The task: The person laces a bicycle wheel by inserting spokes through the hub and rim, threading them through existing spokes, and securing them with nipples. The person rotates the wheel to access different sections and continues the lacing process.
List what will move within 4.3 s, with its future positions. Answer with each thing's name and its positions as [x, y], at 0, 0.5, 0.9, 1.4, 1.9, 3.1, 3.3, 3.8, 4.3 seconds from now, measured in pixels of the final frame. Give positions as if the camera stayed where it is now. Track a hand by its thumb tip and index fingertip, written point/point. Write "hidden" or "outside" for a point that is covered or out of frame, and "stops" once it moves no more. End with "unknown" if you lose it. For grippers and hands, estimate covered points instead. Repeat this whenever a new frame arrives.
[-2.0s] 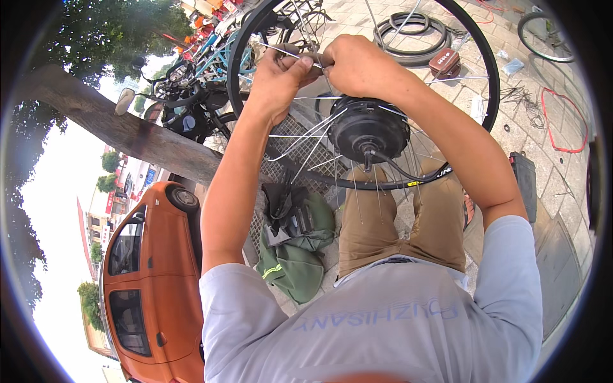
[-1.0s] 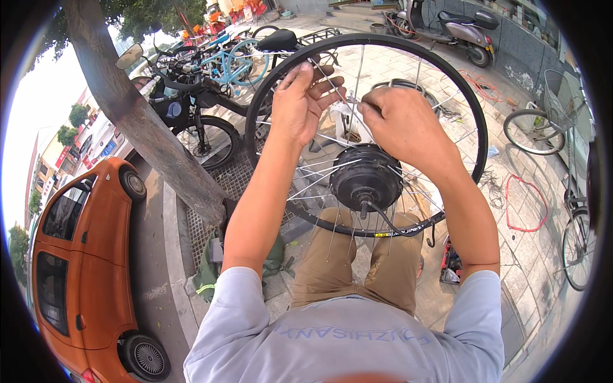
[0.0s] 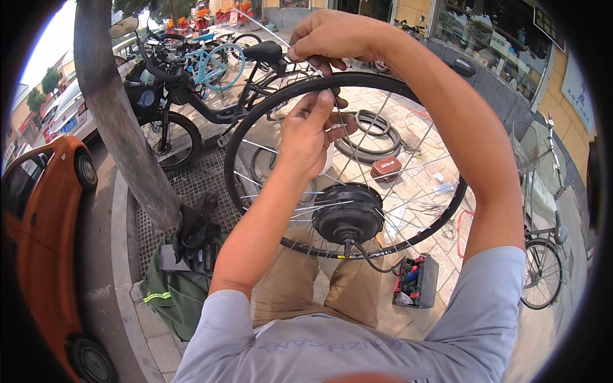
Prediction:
silver spoke: [279, 39] [269, 36] [307, 36] [315, 34] [320, 39] [319, 37] [321, 38] [322, 41] [325, 37]
left hand: [327, 94]/[335, 97] [328, 94]/[336, 98] [327, 96]/[336, 100] [325, 93]/[334, 99] [326, 92]/[331, 99] [336, 102]/[338, 97] [328, 109]/[327, 100] [337, 107]/[333, 100] [337, 105]/[335, 96]
right hand: [293, 60]/[303, 66] [277, 45]/[285, 53] [306, 34]/[310, 46] [316, 41]/[319, 49] [318, 45]/[325, 56] [313, 46]/[325, 53] [315, 48]/[327, 55] [319, 45]/[327, 54] [318, 44]/[323, 51]

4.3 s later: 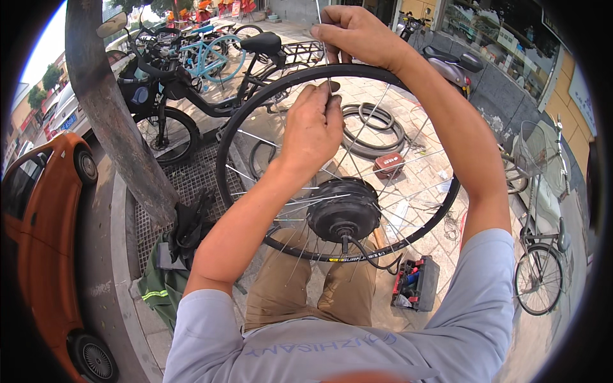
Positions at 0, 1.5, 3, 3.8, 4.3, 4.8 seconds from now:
black bicycle wheel with hub motor: [343, 193] [343, 193] [348, 198] [354, 202] stops
silver spoke: [321, 24] [320, 23] [309, 23] [304, 25] stops
left hand: [334, 101]/[333, 91] [334, 101]/[332, 91] [329, 81]/[337, 84] [333, 87]/[333, 86] [328, 80]/[331, 87] [323, 80]/[332, 87]
right hand: [312, 33]/[319, 40] [316, 30]/[322, 41] [307, 32]/[310, 39] [302, 38]/[324, 44] [298, 36]/[306, 42] [297, 41]/[311, 44]

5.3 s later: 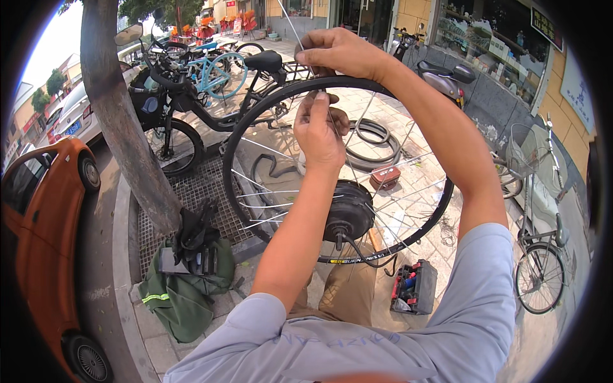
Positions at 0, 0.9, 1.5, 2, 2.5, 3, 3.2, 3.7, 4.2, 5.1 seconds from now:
silver spoke: [302, 46] [306, 50] [301, 51] [302, 49] [304, 50] [305, 50] [304, 50] [317, 42] [357, 38] [358, 41]
left hand: [314, 93]/[325, 93] [320, 91]/[327, 94] [318, 90]/[326, 90] [314, 92]/[324, 92] [314, 88]/[324, 92] [317, 89]/[327, 89] [318, 90]/[326, 91] [327, 88]/[328, 92] [320, 87]/[326, 93] [326, 92]/[329, 91]
right hand: [297, 57]/[302, 62] [300, 60]/[316, 65] [297, 63]/[312, 65] [298, 62]/[310, 65] [300, 63]/[309, 64] [300, 62]/[310, 64] [300, 62]/[310, 64] [311, 38]/[320, 50] [354, 51]/[356, 60] [358, 52]/[364, 66]

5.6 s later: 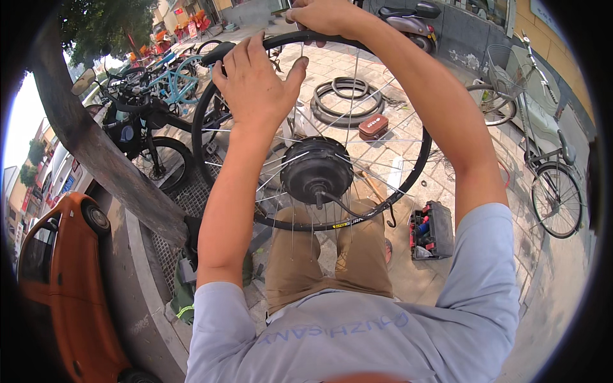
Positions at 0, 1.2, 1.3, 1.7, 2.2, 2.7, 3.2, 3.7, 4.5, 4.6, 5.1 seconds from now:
left hand: [306, 68]/[259, 34] [304, 66]/[273, 48] [305, 74]/[282, 63] [293, 51]/[302, 53] [292, 54]/[304, 50] [291, 48]/[297, 48] [287, 50]/[300, 50] [289, 50]/[300, 50] [293, 49]/[297, 51] stops
right hand: [294, 14]/[303, 26] [292, 17]/[296, 26] [290, 17]/[296, 27] [288, 19]/[295, 26] [286, 15]/[294, 27] [286, 14]/[294, 23] [287, 16]/[290, 24] [285, 14]/[286, 25] [284, 14]/[285, 25] [284, 14]/[286, 25] [285, 16]/[290, 25]

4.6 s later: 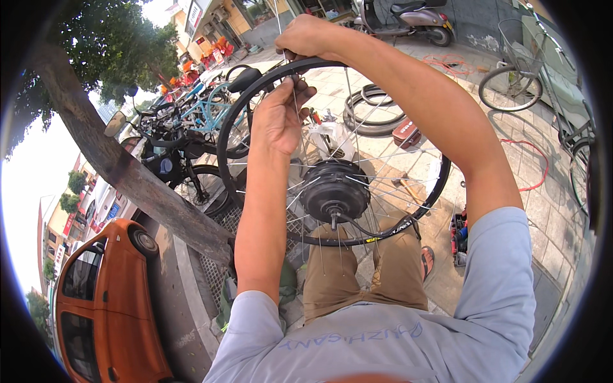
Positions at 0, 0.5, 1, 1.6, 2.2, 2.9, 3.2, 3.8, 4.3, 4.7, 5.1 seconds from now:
silver spoke: [280, 31] [281, 33] [283, 31] [286, 29] [285, 29] [288, 29] [285, 28] [286, 22] [409, 37] [429, 70] [421, 66]
left hand: [288, 79]/[295, 80] [288, 82]/[294, 82] [289, 78]/[298, 76] [295, 80]/[300, 79] [315, 83]/[305, 81] [312, 80]/[299, 78] [296, 77]/[302, 79] [277, 75]/[254, 63] [274, 68]/[267, 72] [277, 68]/[266, 69] [272, 69]/[259, 69]
right hand: [276, 45]/[281, 54] [277, 47]/[286, 53] [280, 45]/[288, 52] [281, 44]/[290, 51] [281, 43]/[290, 52] [283, 44]/[289, 51] [281, 44]/[288, 52] [281, 41]/[285, 49] [409, 47]/[403, 46] [439, 99]/[433, 110] [427, 89]/[425, 107]

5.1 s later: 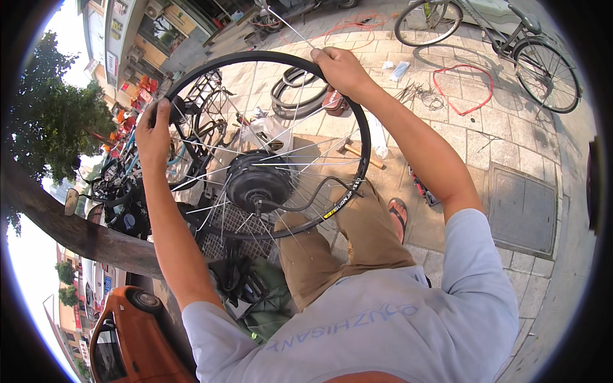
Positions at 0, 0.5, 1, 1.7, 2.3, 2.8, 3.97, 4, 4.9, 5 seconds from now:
black bicycle wheel with hub motor: [259, 169] [256, 175] [259, 175] [260, 176] [272, 180] [266, 186] [261, 182] stops
left hand: [165, 100]/[159, 103] [243, 72]/[245, 74] [241, 67]/[243, 68] [253, 68]/[256, 74] [263, 71]/[260, 71] [251, 101]/[248, 78] [246, 71]/[250, 70] stops

